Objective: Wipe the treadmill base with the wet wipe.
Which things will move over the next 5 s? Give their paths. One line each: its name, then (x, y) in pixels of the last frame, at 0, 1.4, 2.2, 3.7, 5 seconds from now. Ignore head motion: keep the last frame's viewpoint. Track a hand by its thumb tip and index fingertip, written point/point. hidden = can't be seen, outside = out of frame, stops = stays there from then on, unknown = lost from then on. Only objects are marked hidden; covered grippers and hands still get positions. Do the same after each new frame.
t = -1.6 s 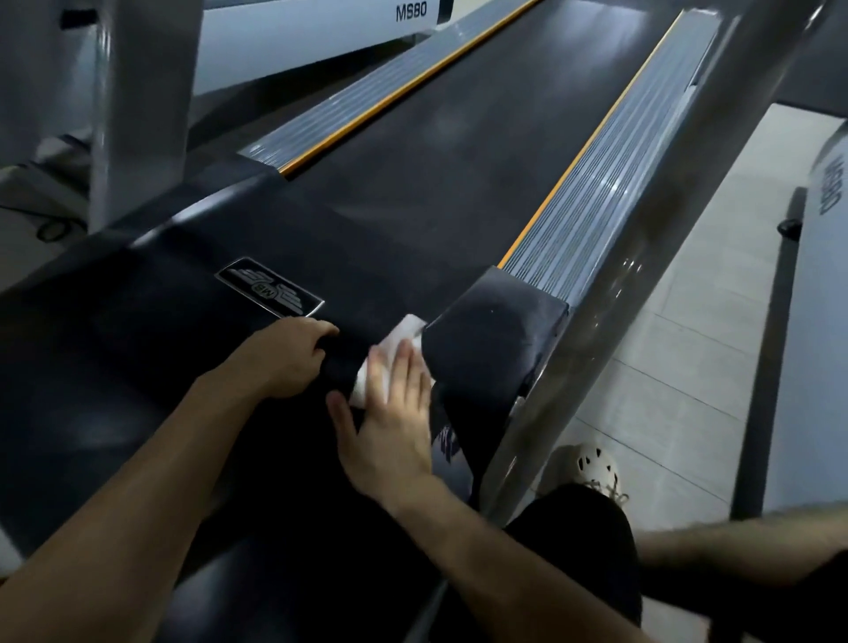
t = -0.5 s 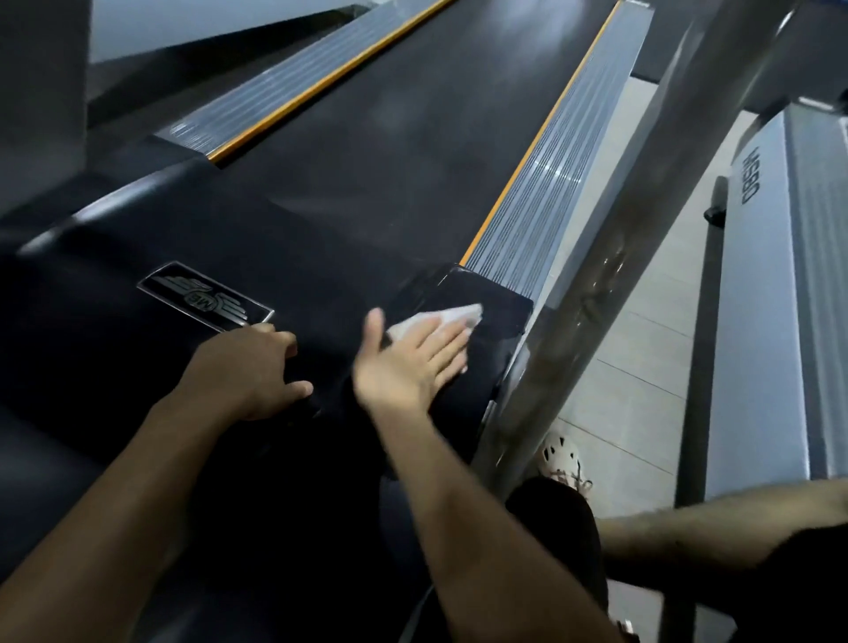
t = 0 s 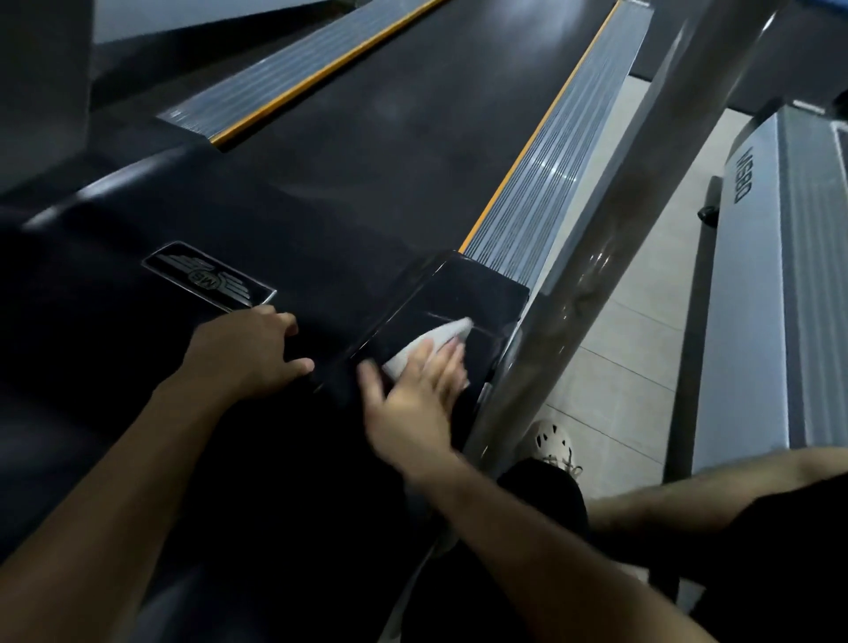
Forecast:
white wet wipe: (427, 347) (350, 272) (268, 259) (136, 241) (203, 292)
left hand: (323, 360)/(301, 326) (201, 401)/(149, 326) (184, 369)/(115, 279) (154, 327)/(68, 254) (115, 377)/(64, 302)
right hand: (369, 365)/(435, 344) (290, 317)/(355, 263) (244, 282)/(265, 247) (131, 268)/(129, 242) (188, 334)/(188, 299)

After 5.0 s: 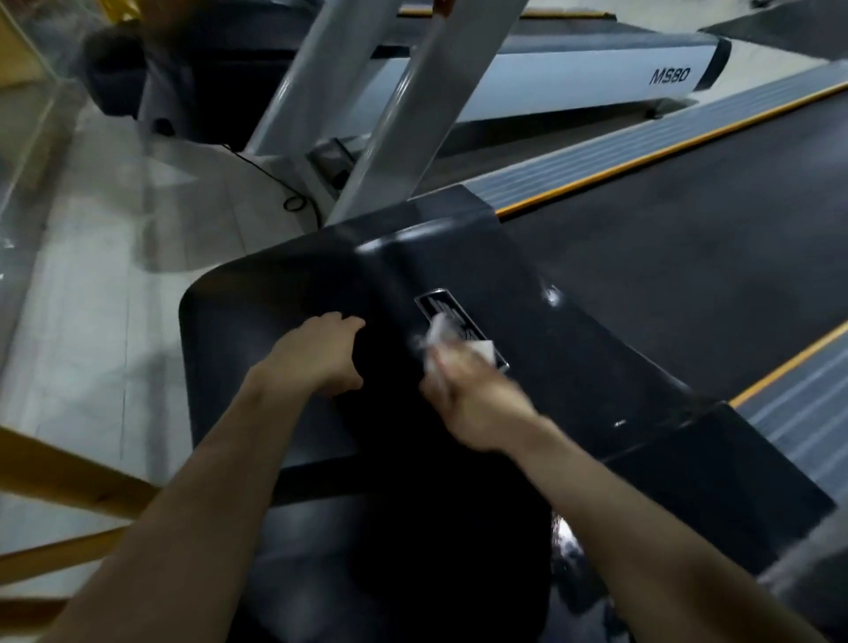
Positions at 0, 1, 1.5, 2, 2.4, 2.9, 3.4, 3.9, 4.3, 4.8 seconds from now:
white wet wipe: (453, 343) (616, 517) (488, 611) outside outside outside outside (278, 602) (347, 478) (338, 482)
left hand: (368, 385)/(362, 313) (386, 512)/(384, 463) (421, 547)/(439, 505) outside outside/(581, 630) outside outside outside/(287, 635) outside (344, 642)/(324, 616)
right hand: (429, 376)/(437, 343) (536, 567)/(605, 501) outside/(472, 609) (795, 630)/(812, 622) (787, 626)/(810, 639) (623, 602)/(646, 583) (409, 606)/(397, 531) (324, 641)/(276, 605) (330, 587)/(308, 510) (365, 553)/(322, 516)

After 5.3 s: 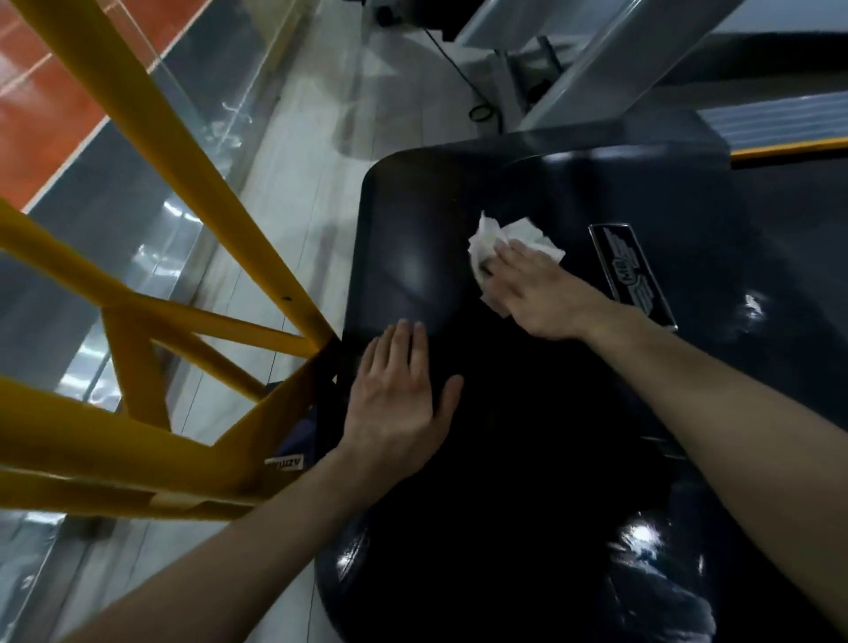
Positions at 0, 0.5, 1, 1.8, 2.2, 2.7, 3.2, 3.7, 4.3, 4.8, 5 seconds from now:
white wet wipe: (507, 252) (482, 234) (432, 266) (397, 314) (383, 345) (412, 247) (422, 195) (422, 198) (513, 185) (407, 180) (418, 167)
left hand: (461, 374)/(418, 324) (477, 376)/(441, 331) (476, 375)/(438, 335) (420, 545)/(420, 466) (426, 536)/(429, 468) (429, 438)/(415, 317) (432, 435)/(424, 312) (430, 436)/(426, 309) (479, 275)/(439, 222) (471, 277)/(437, 225) (472, 276)/(437, 223)
right hand: (488, 284)/(476, 273) (474, 275)/(454, 257) (429, 307)/(414, 294) (388, 364)/(370, 333) (397, 391)/(389, 381) (402, 291)/(394, 268) (393, 230)/(402, 214) (403, 234)/(406, 232) (503, 213)/(502, 203) (413, 205)/(408, 208) (403, 195)/(405, 184)

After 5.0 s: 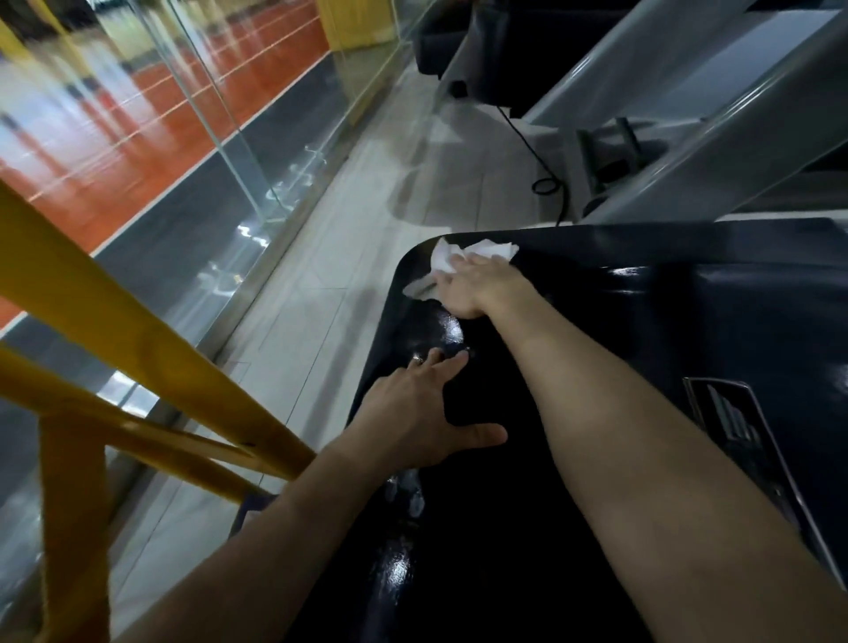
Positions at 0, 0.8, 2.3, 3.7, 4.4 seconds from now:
white wet wipe: (460, 261) (509, 269) outside outside outside
left hand: (508, 434)/(471, 343) (510, 437)/(472, 342) (572, 323)/(536, 274) (641, 343)/(638, 291) (681, 376)/(677, 328)
right hand: (437, 294)/(442, 277) (512, 301)/(506, 293) (793, 308)/(806, 311) (845, 314)/outside outside

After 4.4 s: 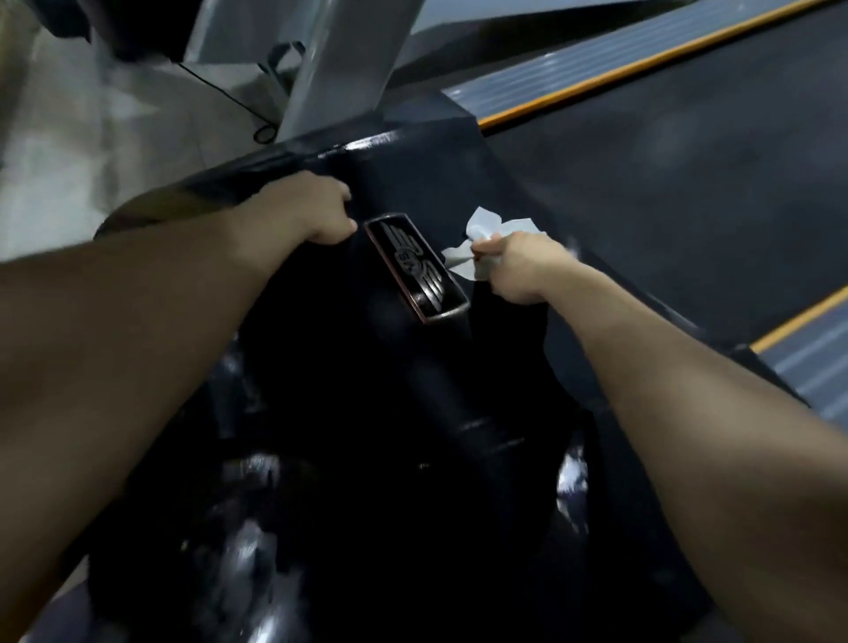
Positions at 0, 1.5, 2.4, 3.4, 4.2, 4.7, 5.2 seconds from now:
white wet wipe: (489, 240) outside outside hidden outside (823, 613) hidden
left hand: (360, 224)/(351, 193) outside outside outside outside outside unknown
right hand: (500, 269)/(483, 253) outside outside outside outside outside unknown

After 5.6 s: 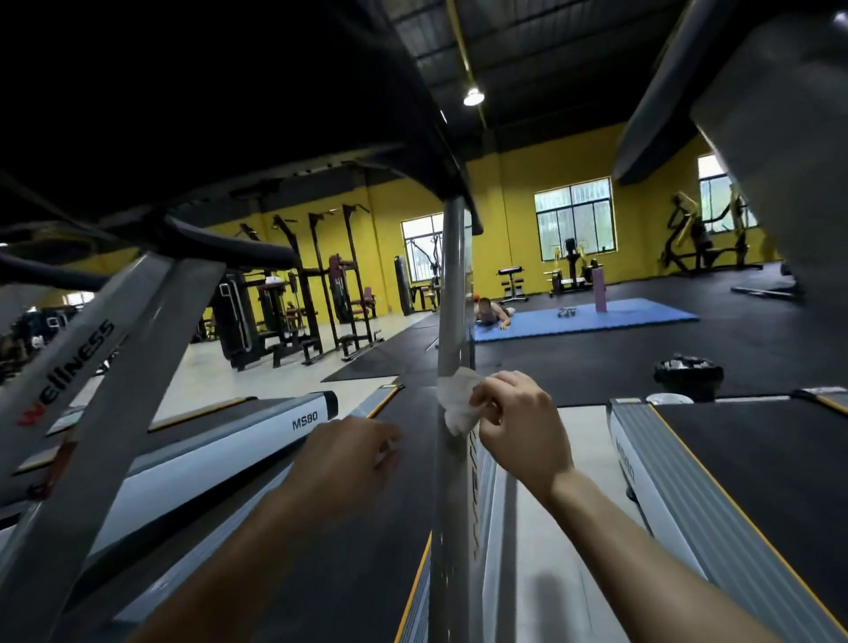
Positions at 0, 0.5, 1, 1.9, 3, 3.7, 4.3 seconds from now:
white wet wipe: (461, 399) (466, 334) (494, 313) (479, 234) (511, 289) (495, 283) (504, 286)
left hand: (401, 447)/(402, 438) (446, 343)/(442, 337) (470, 306)/(466, 298) (446, 232)/(446, 236) (511, 264)/(506, 269) (492, 277)/(487, 282) (483, 299)/(477, 303)
right hand: (497, 411)/(479, 409) (487, 333)/(479, 332) (505, 313)/(509, 315) (493, 234)/(489, 237) (518, 282)/(512, 285) (504, 276)/(503, 281) (508, 284)/(502, 285)

